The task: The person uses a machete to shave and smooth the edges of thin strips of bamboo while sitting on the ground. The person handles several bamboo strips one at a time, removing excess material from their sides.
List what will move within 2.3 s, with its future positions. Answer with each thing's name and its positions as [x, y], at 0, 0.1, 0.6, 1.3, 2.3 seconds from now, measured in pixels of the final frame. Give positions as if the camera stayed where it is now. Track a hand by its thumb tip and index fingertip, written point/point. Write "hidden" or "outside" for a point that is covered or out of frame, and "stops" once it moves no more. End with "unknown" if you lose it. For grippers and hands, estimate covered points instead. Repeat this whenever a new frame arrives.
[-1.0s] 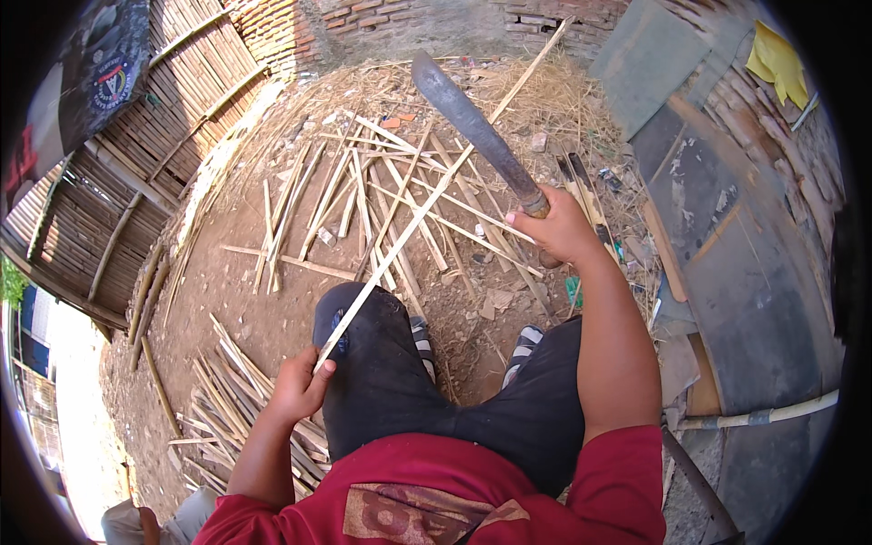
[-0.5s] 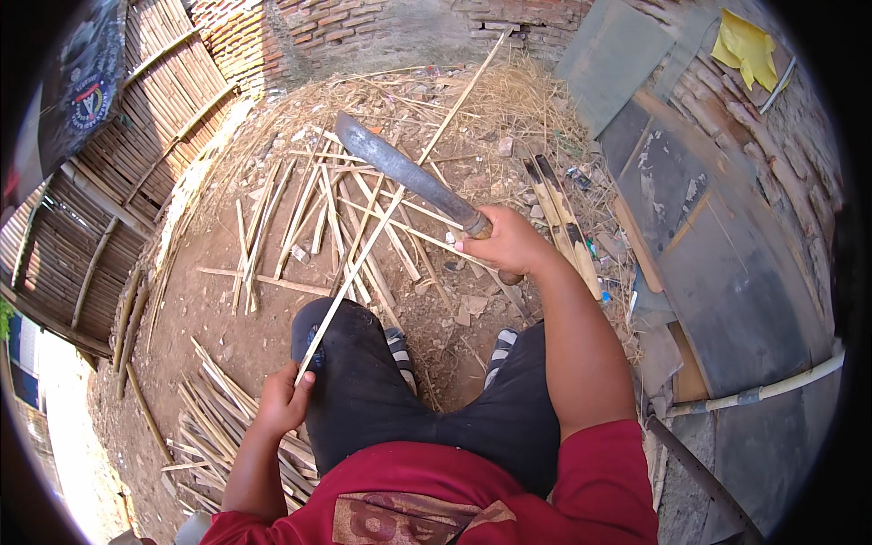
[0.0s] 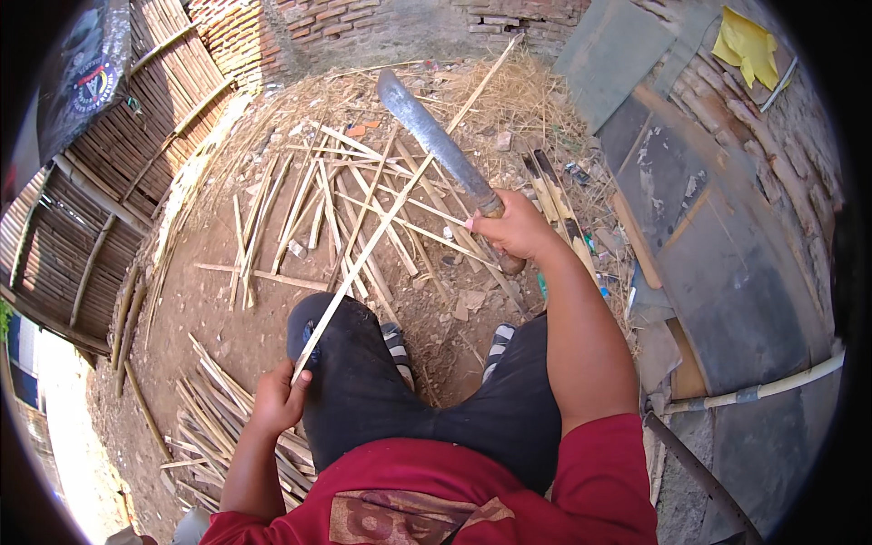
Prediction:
machete with wooden handle: [452, 161] [409, 200] [407, 210] [390, 230] [405, 209]
right hand: [465, 233]/[469, 218] [453, 251]/[455, 231] [457, 255]/[456, 234] [450, 268]/[449, 242] [460, 255]/[461, 229]

